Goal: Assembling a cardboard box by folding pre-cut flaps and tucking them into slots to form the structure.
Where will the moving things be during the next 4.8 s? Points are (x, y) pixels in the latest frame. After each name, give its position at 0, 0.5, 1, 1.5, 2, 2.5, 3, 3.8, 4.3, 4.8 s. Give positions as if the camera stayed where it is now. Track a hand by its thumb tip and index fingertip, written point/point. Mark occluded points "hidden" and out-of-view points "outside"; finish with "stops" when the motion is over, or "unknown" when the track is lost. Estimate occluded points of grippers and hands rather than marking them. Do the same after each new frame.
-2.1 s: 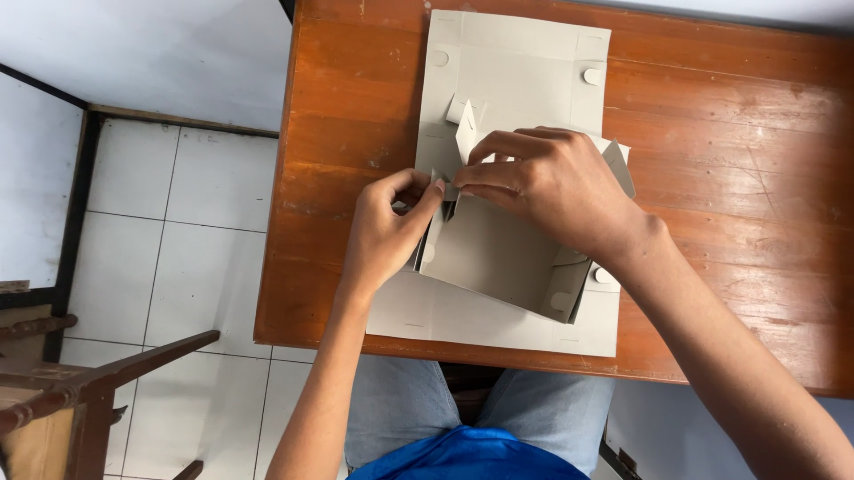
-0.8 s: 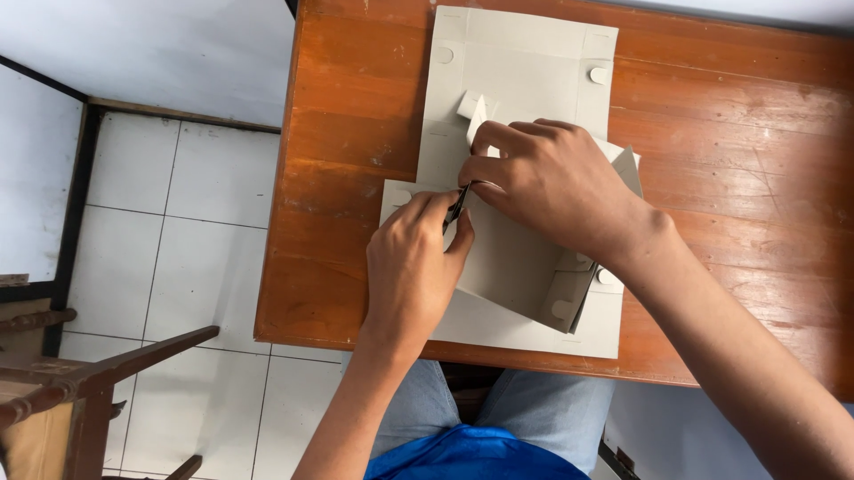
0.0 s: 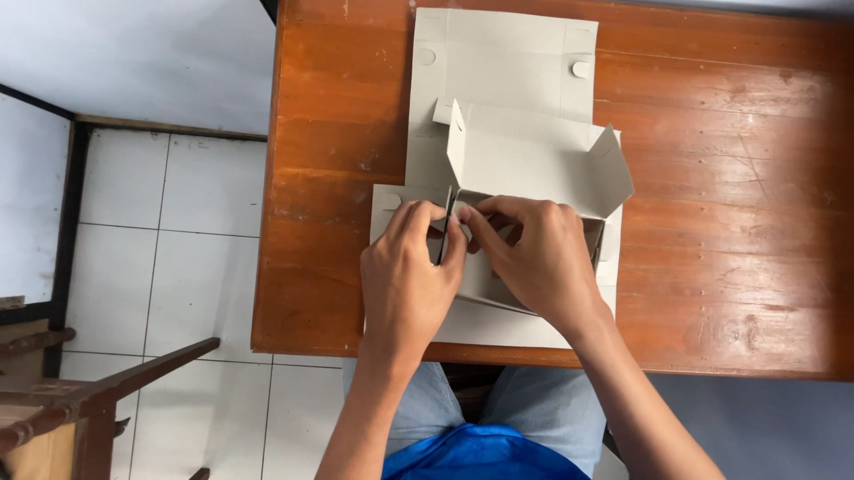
green printed cardboard box with hinged lid: (527, 203) (527, 206) (526, 220) (525, 214) (525, 217) (522, 215) (517, 219) (518, 215) (519, 218) (530, 206)
left hand: (453, 222)/(444, 220) (451, 213)/(442, 226) (455, 211)/(438, 235) (458, 207)/(447, 230) (454, 214)/(448, 240) (456, 219)/(442, 233) (450, 211)/(434, 246) (457, 216)/(437, 219) (420, 124)/(427, 138) (489, 157)/(458, 91)
right hand: (469, 216)/(470, 223) (474, 223)/(472, 233) (587, 242)/(603, 274) (593, 235)/(603, 251) (586, 226)/(591, 180) (586, 227)/(595, 236) (585, 222)/(602, 257) (576, 220)/(592, 210) (634, 142)/(606, 156) (613, 159)/(633, 106)

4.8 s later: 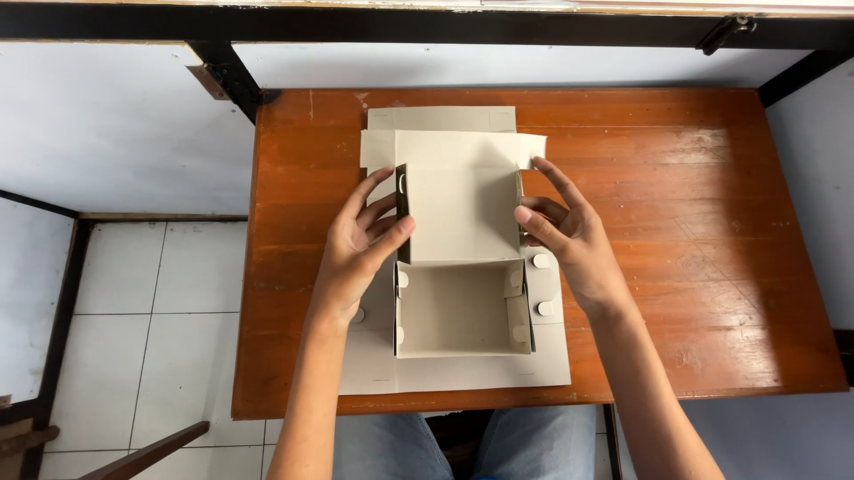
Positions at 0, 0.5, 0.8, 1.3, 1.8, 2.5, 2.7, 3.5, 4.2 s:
green printed cardboard box with hinged lid: (462, 256) (461, 258) (464, 246) (472, 253) (472, 260) (481, 266) (479, 277) (500, 281) (513, 277)
left hand: (416, 221)/(392, 172) (440, 229)/(414, 189) (421, 236)/(367, 157) (356, 175)/(393, 155) (427, 162)/(425, 175) (434, 241)/(417, 151) (439, 250)/(425, 182) (545, 261)/(558, 194) (579, 241)/(570, 199)
right hand: (520, 212)/(536, 169) (502, 218)/(518, 193) (609, 171)/(557, 149) (560, 164)/(546, 151) (551, 168)/(570, 178) (602, 164)/(564, 154) (601, 186)/(560, 180) (564, 249)/(564, 211) (605, 236)/(577, 231)

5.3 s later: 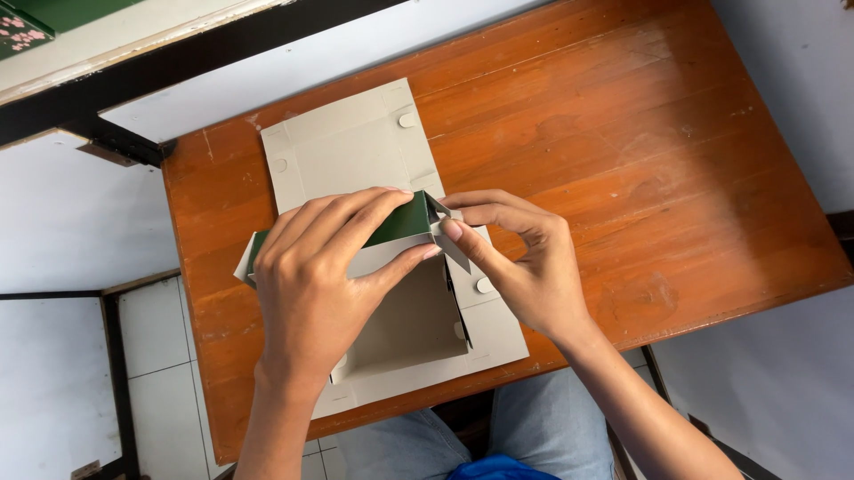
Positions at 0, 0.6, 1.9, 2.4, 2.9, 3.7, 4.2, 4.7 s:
green printed cardboard box with hinged lid: (387, 287) (377, 293) (351, 274) (345, 274) (345, 254) (367, 284) (327, 299) (317, 315)
left hand: (439, 237)/(402, 199) (438, 245)/(401, 193) (428, 250)/(416, 234) (434, 250)/(416, 225) (423, 287)/(428, 229) (254, 315)/(200, 283) (244, 273)/(227, 242) (250, 299)/(227, 276)
right hand: (447, 226)/(438, 229) (445, 231)/(434, 231) (441, 233)/(438, 217) (444, 255)/(430, 233) (436, 243)/(431, 220) (434, 210)/(442, 225) (392, 232)/(405, 216) (258, 294)/(269, 273)

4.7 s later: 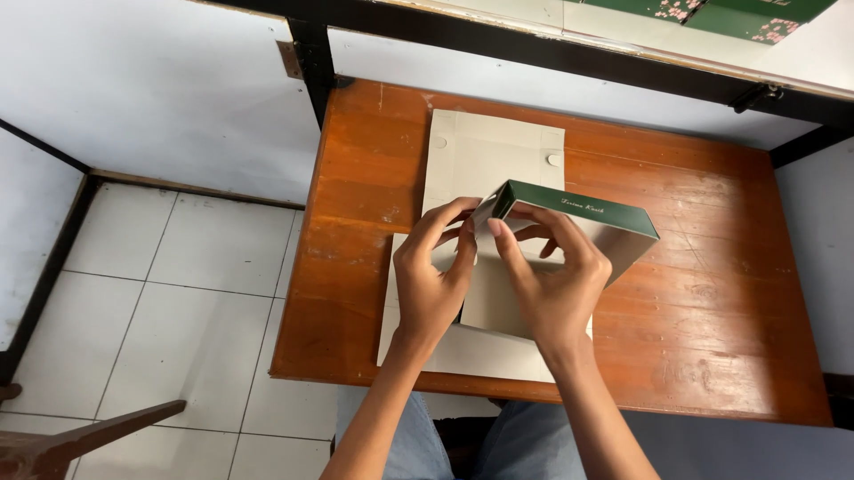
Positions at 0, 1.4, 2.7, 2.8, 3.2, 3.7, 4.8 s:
green printed cardboard box with hinged lid: (540, 260) (514, 252) (539, 256) (544, 256) (555, 281) (547, 295) (549, 259)
left hand: (467, 226)/(474, 198) (476, 216)/(473, 212) (486, 215)/(489, 218) (484, 215)/(488, 220) (481, 249)/(495, 227) (476, 265)/(496, 229) (490, 215)/(486, 190)
right hand: (495, 224)/(515, 212) (508, 227)/(502, 216) (600, 247)/(614, 253) (615, 241)/(660, 229) (626, 281)/(635, 239) (608, 315)/(632, 267) (630, 260)/(641, 217)

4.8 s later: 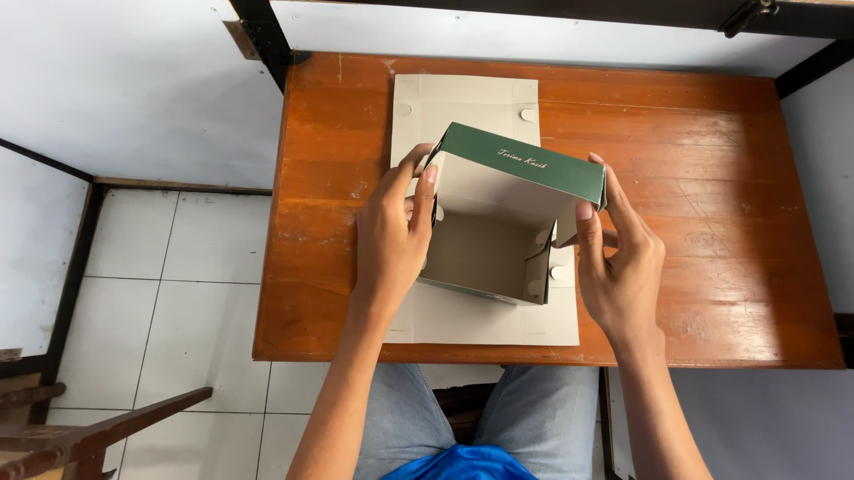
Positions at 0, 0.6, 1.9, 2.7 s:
green printed cardboard box with hinged lid: (500, 216) (501, 246) (490, 250) (476, 208)
left hand: (433, 175)/(433, 149) (424, 230)/(437, 186) (443, 265)/(424, 217) (427, 246)/(398, 195)
right hand: (583, 208)/(594, 161) (581, 256)/(581, 196) (534, 281)/(554, 233) (513, 257)/(543, 196)

